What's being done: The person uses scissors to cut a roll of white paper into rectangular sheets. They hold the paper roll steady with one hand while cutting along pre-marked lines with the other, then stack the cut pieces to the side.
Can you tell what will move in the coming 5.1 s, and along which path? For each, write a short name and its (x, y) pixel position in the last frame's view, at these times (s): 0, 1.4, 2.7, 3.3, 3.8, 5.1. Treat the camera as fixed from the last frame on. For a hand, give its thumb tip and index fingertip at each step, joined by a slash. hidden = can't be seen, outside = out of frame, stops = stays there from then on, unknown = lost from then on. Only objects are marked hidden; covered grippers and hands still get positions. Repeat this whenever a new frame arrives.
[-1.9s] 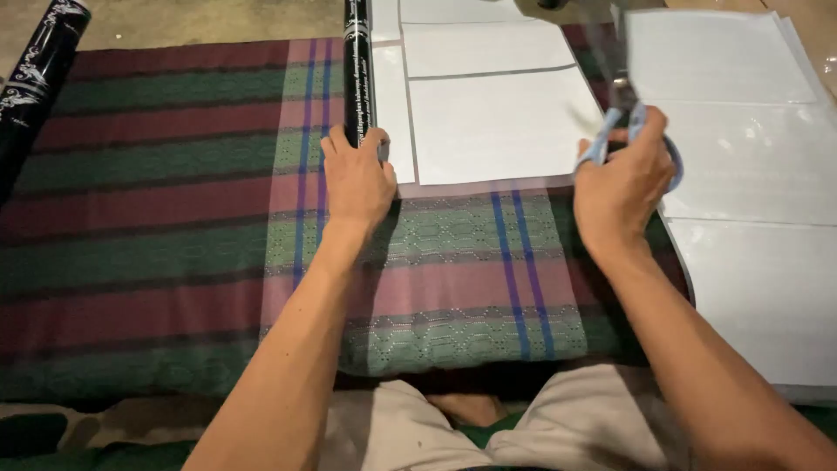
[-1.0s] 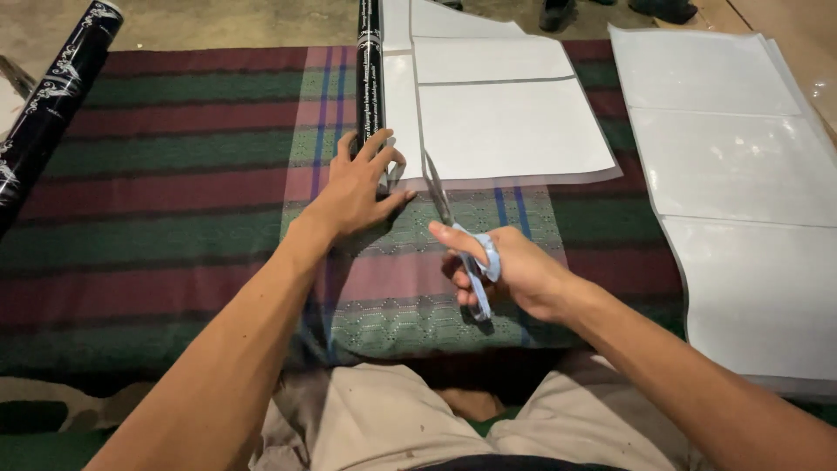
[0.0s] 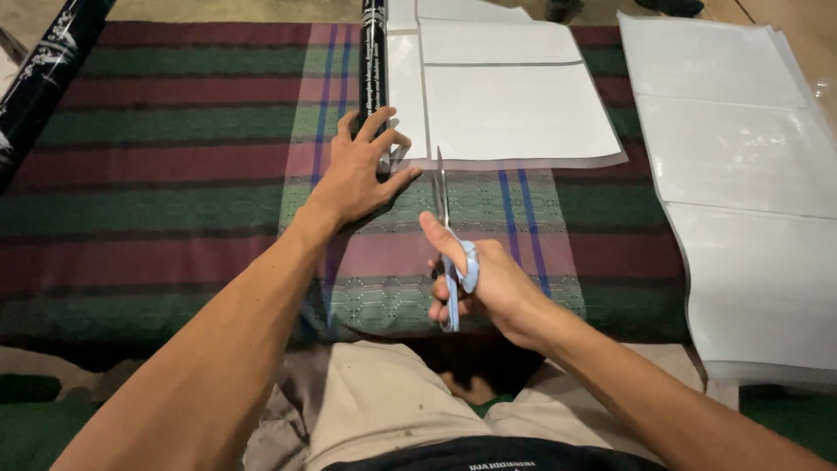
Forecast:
scissors with light blue handles: (447, 233) (433, 214) (428, 211) (426, 206) (430, 202) (432, 179)
left hand: (417, 173)/(406, 149) (417, 167)/(404, 149) (418, 169)/(406, 149) (412, 169)/(404, 149) (411, 169)/(405, 149) (403, 159)/(391, 163)
right hand: (423, 214)/(427, 274) (397, 214)/(417, 259) (395, 216)/(413, 264) (393, 206)/(411, 253) (399, 201)/(416, 245) (408, 172)/(417, 210)

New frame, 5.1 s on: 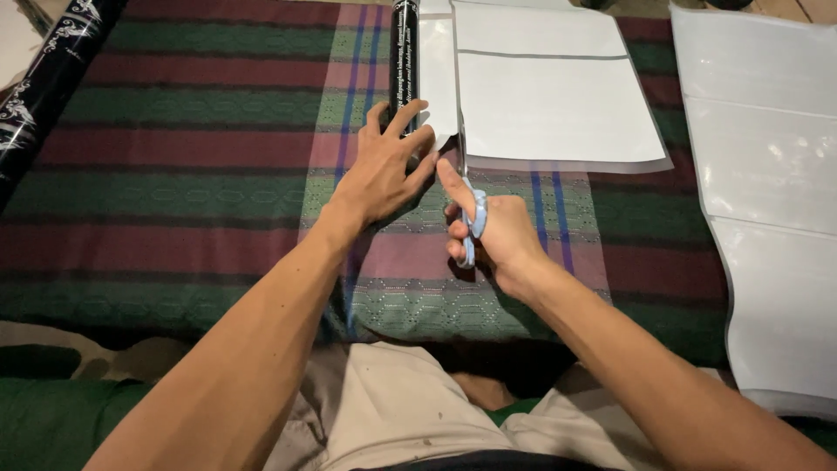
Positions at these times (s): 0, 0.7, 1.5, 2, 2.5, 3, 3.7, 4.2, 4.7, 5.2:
scissors with light blue handles: (466, 181) (466, 173) (467, 158) (466, 148) (466, 145) (469, 136) (530, 134) (496, 145) (480, 140) (468, 162)
left hand: (434, 156)/(420, 160) (440, 159)/(421, 159) (434, 161)/(421, 157) (437, 161)/(420, 158) (438, 160)/(420, 155) (440, 158)/(420, 156) (427, 104)/(424, 94) (394, 122)/(399, 53) (401, 126)/(379, 67) (402, 153)/(379, 95)
right hand: (441, 172)/(446, 212) (440, 162)/(445, 202) (435, 146)/(451, 193) (434, 128)/(448, 177) (431, 132)/(451, 174) (436, 117)/(448, 166) (507, 99)/(506, 163) (482, 106)/(489, 165) (454, 101)/(464, 165) (440, 137)/(446, 199)

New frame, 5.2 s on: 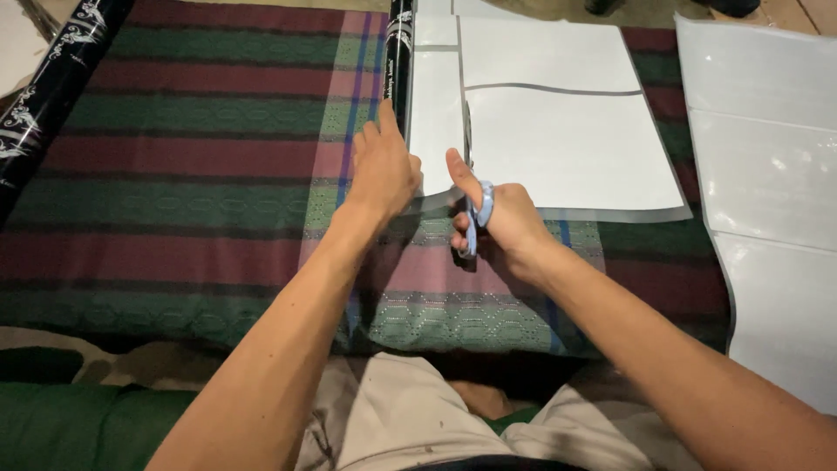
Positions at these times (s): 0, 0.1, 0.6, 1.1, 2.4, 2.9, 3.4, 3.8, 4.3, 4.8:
scissors with light blue handles: (472, 177) (471, 176) (472, 178) (470, 174) (473, 154) (473, 153) (473, 140) (473, 143) (467, 156) (472, 155)
left hand: (405, 163)/(383, 105) (403, 162)/(385, 105) (404, 161)/(385, 104) (404, 164)/(387, 105) (405, 178)/(385, 116) (407, 177)/(387, 117) (408, 179)/(385, 117) (406, 182)/(387, 121) (421, 123)/(423, 95) (413, 148)/(437, 100)
right hand: (444, 152)/(449, 212) (441, 156)/(451, 213) (443, 164)/(460, 217) (439, 159)/(454, 211) (443, 129)/(460, 183) (443, 130)/(461, 182) (445, 118)/(462, 170) (444, 120)/(462, 173) (439, 129)/(459, 180) (443, 129)/(462, 182)

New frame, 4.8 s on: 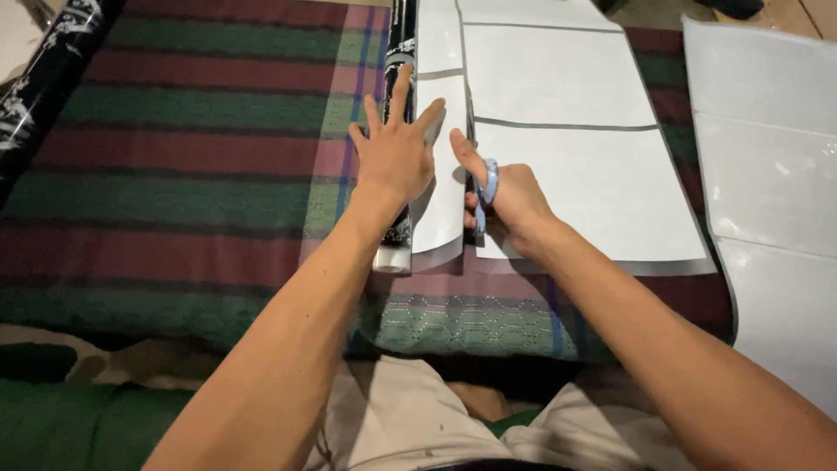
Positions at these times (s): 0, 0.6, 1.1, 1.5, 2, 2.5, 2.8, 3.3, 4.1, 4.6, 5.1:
scissors with light blue handles: (477, 157) (475, 155) (475, 157) (478, 154) (479, 140) (477, 145) (479, 127) (474, 131) (473, 110) (472, 108) (469, 91)
left hand: (416, 148)/(441, 99) (437, 143)/(438, 116) stops
right hand: (449, 131)/(467, 184) (445, 132)/(464, 183) (446, 136)/(441, 173) (453, 126)/(464, 180) (450, 111)/(468, 161) (446, 122)/(466, 168) (449, 98)/(468, 151) (445, 104)/(471, 153) (442, 84)/(466, 135) (443, 86)/(459, 128) (440, 65)/(454, 114)

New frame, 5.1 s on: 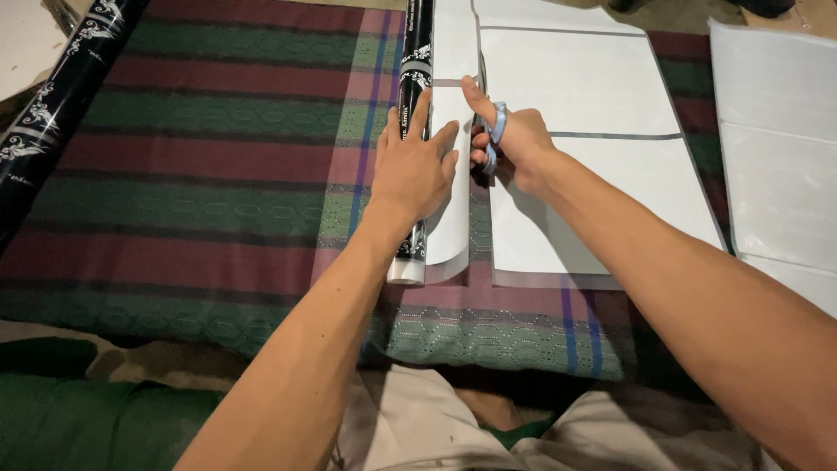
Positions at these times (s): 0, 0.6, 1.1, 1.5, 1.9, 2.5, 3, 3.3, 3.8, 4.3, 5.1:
scissors with light blue handles: (489, 102) (545, 129) (563, 106) (583, 153) (593, 136) (522, 181) (508, 158) (501, 144) (498, 145) (503, 129) (503, 110)
black printed paper roll with unrolled white end: (416, 76) (417, 76) (418, 82) (421, 121) (423, 122) (422, 117) stops
left hand: (455, 152)/(456, 125) (434, 164)/(453, 129) (427, 170)/(447, 139) (430, 208)/(437, 180) (497, 170)/(452, 153) (480, 162)/(454, 169) (480, 160)/(455, 169) stops
right hand: (461, 76)/(473, 125) (512, 162)/(563, 190) (521, 149)/(585, 132) (531, 192)/(602, 181) (536, 170)/(605, 180) (502, 144)/(496, 205) (484, 129)/(487, 181) (472, 125)/(481, 179) (467, 132)/(482, 180) (473, 106)/(485, 161) (477, 85)/(479, 146)

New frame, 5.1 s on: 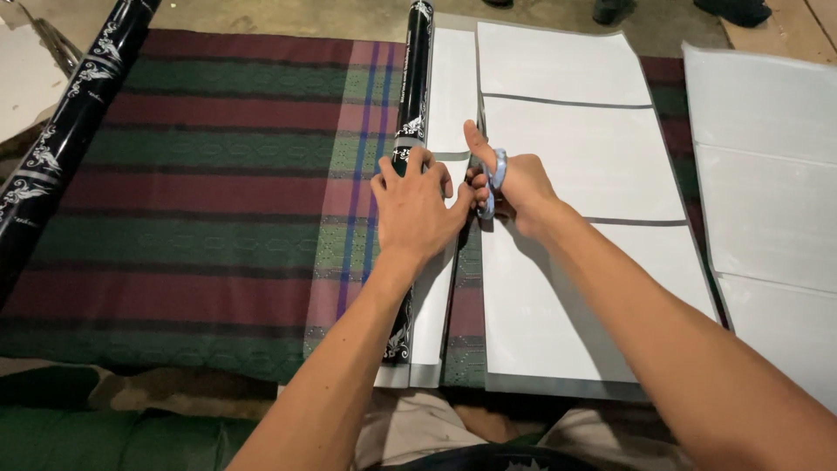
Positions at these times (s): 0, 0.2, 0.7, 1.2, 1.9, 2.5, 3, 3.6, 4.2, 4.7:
scissors with light blue handles: (488, 147) (485, 146) (487, 140) (485, 134) (486, 124) (486, 128) (489, 127) (486, 123) (484, 111) (484, 111)
right hand: (461, 125)/(466, 179) (458, 126)/(465, 177) (462, 119)/(465, 172) (457, 114)/(464, 164) (460, 102)/(466, 154) (458, 112)/(467, 159) (462, 107)/(468, 156) (458, 104)/(465, 154) (457, 90)/(467, 139) (457, 90)/(466, 138)

